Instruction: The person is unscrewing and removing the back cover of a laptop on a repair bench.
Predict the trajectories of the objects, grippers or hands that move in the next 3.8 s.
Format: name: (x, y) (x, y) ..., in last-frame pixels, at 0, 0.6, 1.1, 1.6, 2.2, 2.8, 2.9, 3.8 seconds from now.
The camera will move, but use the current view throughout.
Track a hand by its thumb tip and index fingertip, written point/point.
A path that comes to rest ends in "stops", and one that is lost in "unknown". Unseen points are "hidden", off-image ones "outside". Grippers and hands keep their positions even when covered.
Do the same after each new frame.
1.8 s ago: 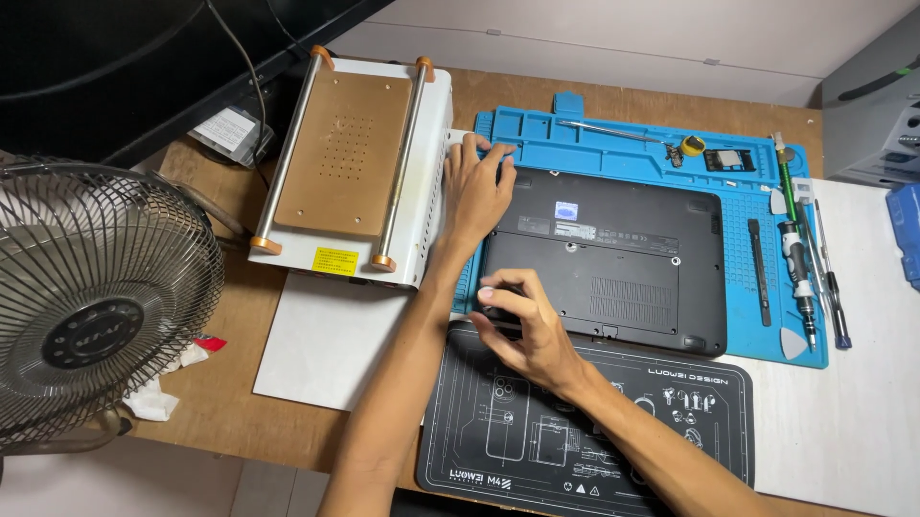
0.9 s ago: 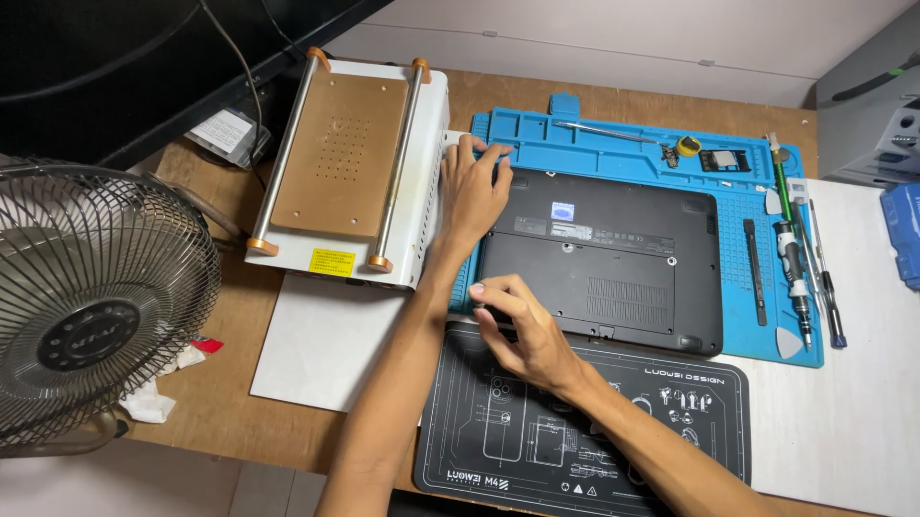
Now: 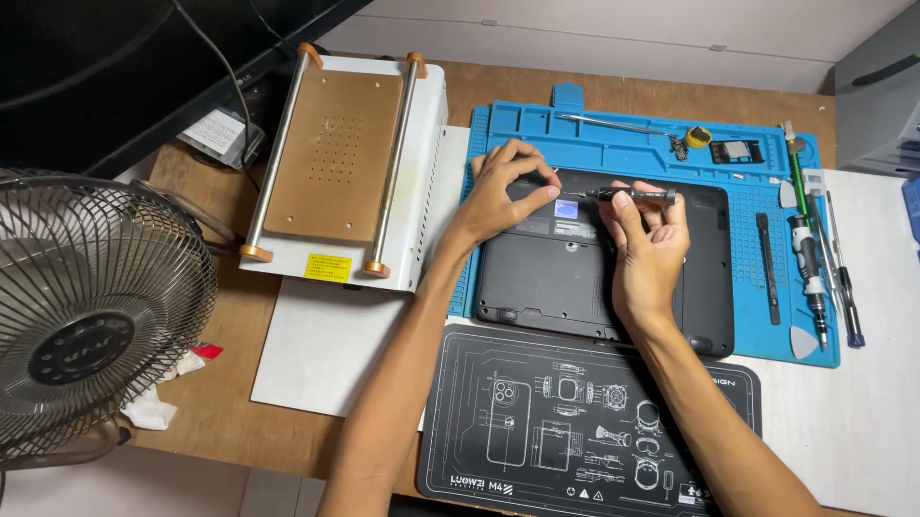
black precision screwdriver: (622, 195) (622, 196) (622, 195) (621, 196) (624, 201) (608, 294) (600, 299) (591, 314)
left hand: (561, 192)/(558, 186) (558, 199)/(556, 193) (517, 146)/(518, 147) (485, 149)/(500, 150) (493, 154)/(511, 147) stops
right hand: (618, 193)/(636, 185) (615, 194)/(636, 185) (613, 194)/(632, 185) (613, 194)/(633, 187) (618, 203)/(634, 190) (600, 311)/(642, 288) (592, 315)/(628, 293) (575, 319)/(614, 312)

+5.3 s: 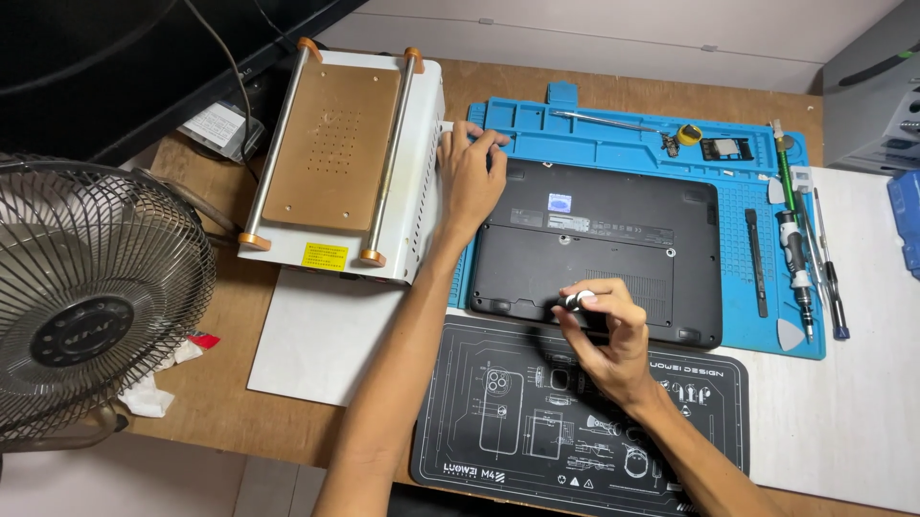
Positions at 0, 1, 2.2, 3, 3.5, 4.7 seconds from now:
black precision screwdriver: (571, 302) (582, 293) (571, 303) (626, 286) (649, 274) (646, 274)
left hand: (493, 148)/(503, 147) (494, 149)/(504, 148) (516, 156)/(525, 153) (592, 255)/(598, 253) (587, 280)/(588, 278) (490, 149)/(506, 145)
right hand: (560, 314)/(589, 302) (566, 308)/(598, 285) (561, 315)/(587, 300) (609, 295)/(663, 263) (633, 278)/(665, 268) (631, 279)/(655, 270)

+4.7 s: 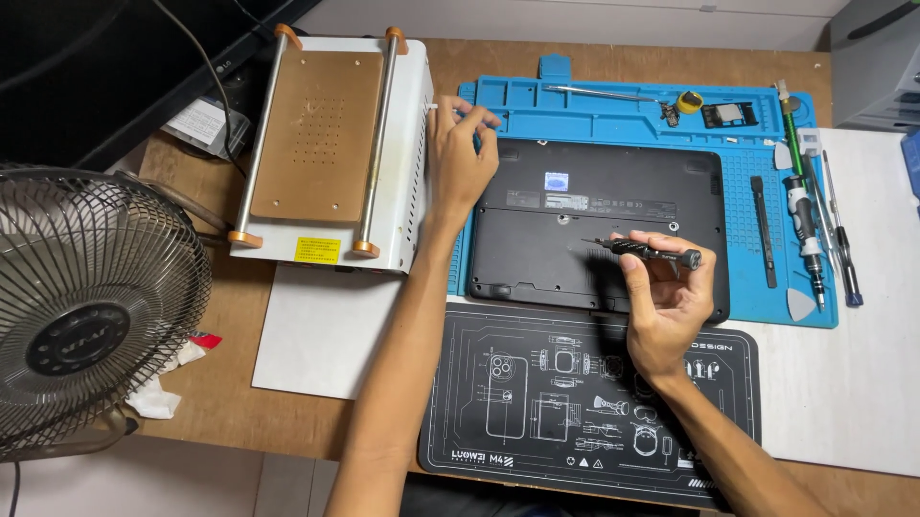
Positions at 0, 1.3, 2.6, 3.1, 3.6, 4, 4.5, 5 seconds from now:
black precision screwdriver: (645, 251) (655, 256) (641, 299) (624, 304) (622, 302) (620, 295) (624, 293) (618, 304)
right hand: (630, 257)/(655, 247) (634, 257)/(659, 250) (630, 313)/(681, 298) (606, 322)/(652, 305) (607, 314)/(646, 298) (607, 307)/(642, 284) (614, 313)/(654, 287) (599, 318)/(644, 308)

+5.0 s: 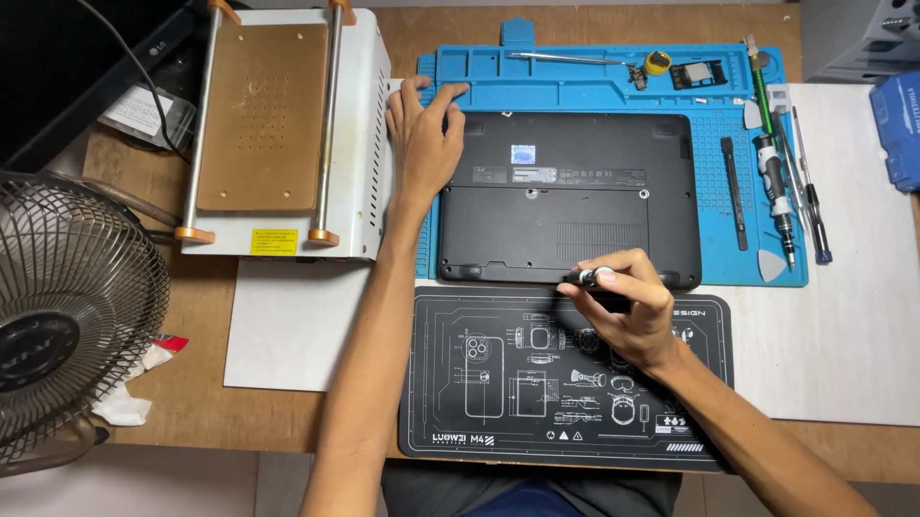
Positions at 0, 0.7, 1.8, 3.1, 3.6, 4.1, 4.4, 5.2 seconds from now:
right hand: (569, 293)/(609, 279) (566, 282)/(584, 268) (566, 281)/(592, 257) (565, 290)/(580, 281) (564, 290)/(584, 272) (568, 289)/(586, 276) (569, 287)/(588, 268) (572, 283)/(591, 264)

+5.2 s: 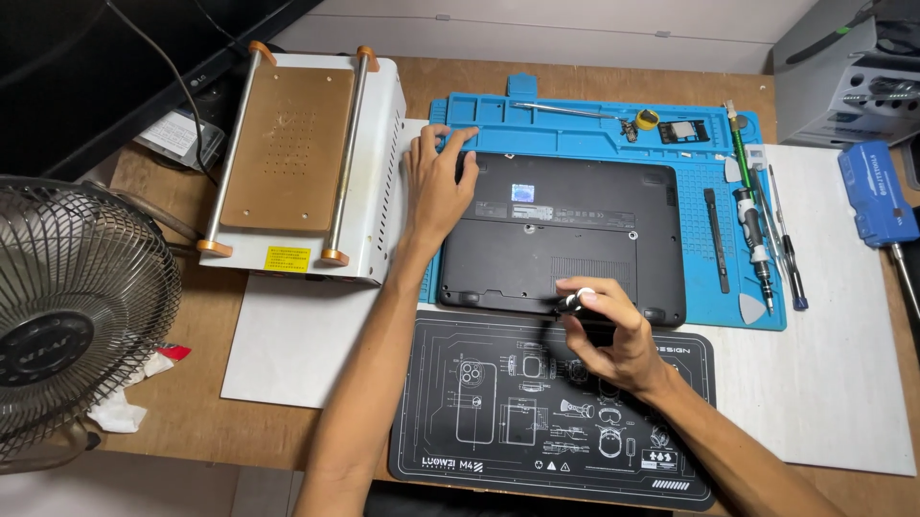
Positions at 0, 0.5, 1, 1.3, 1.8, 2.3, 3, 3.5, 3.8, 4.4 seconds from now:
black precision screwdriver: (572, 303) (589, 299) (619, 294) (619, 291) (603, 292) (608, 289) (615, 305) (663, 284) (729, 246) (675, 275)
left hand: (469, 155)/(475, 135) (551, 236)/(555, 236) (564, 300)/(563, 297) (544, 196)/(546, 192) (469, 132)/(470, 131) (458, 138)/(467, 139) (460, 145)/(461, 153) stops
right hand: (564, 313)/(582, 295) (579, 312)/(616, 293) (604, 300)/(668, 298) (601, 301)/(664, 296) (592, 301)/(647, 293) (597, 299)/(653, 291) (589, 302)/(598, 293) (635, 280)/(644, 268) (713, 247)/(722, 226) (656, 279)/(669, 255)

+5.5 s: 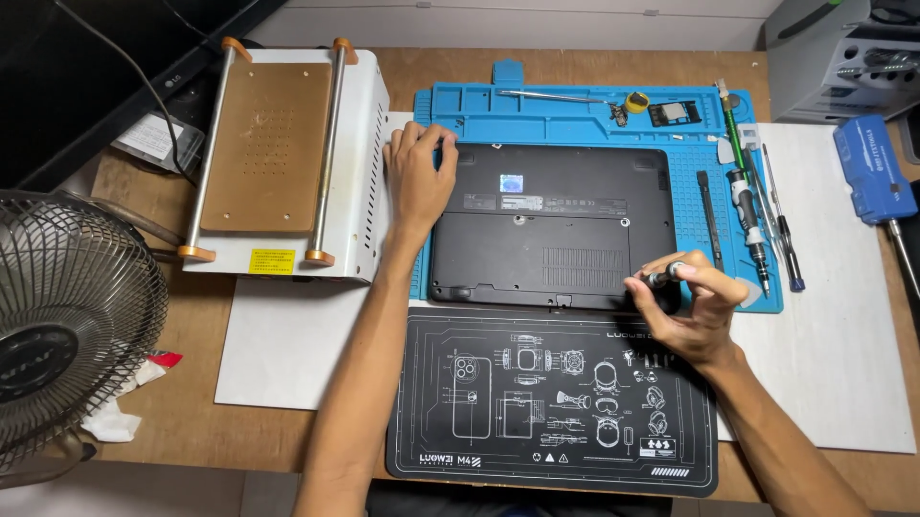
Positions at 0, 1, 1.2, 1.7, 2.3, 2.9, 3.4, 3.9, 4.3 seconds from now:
black precision screwdriver: (658, 279) (663, 284) (657, 276) (657, 281) (667, 282) (664, 278) (645, 275) (638, 263) (629, 276)
left hand: (449, 139)/(452, 145) (449, 139)/(454, 146) (450, 139)/(453, 145) (449, 140)/(453, 146) (467, 141)/(471, 144) (649, 288)/(650, 294) (660, 310)/(662, 290) (629, 272)/(631, 258) (623, 260)/(641, 258)
right hand: (638, 278)/(685, 270) (655, 283)/(687, 282) (629, 276)/(674, 268) (640, 286)/(674, 281) (667, 294)/(691, 279) (667, 288)/(682, 282) (658, 282)/(697, 291) (651, 281)/(688, 287) (628, 266)/(680, 289)

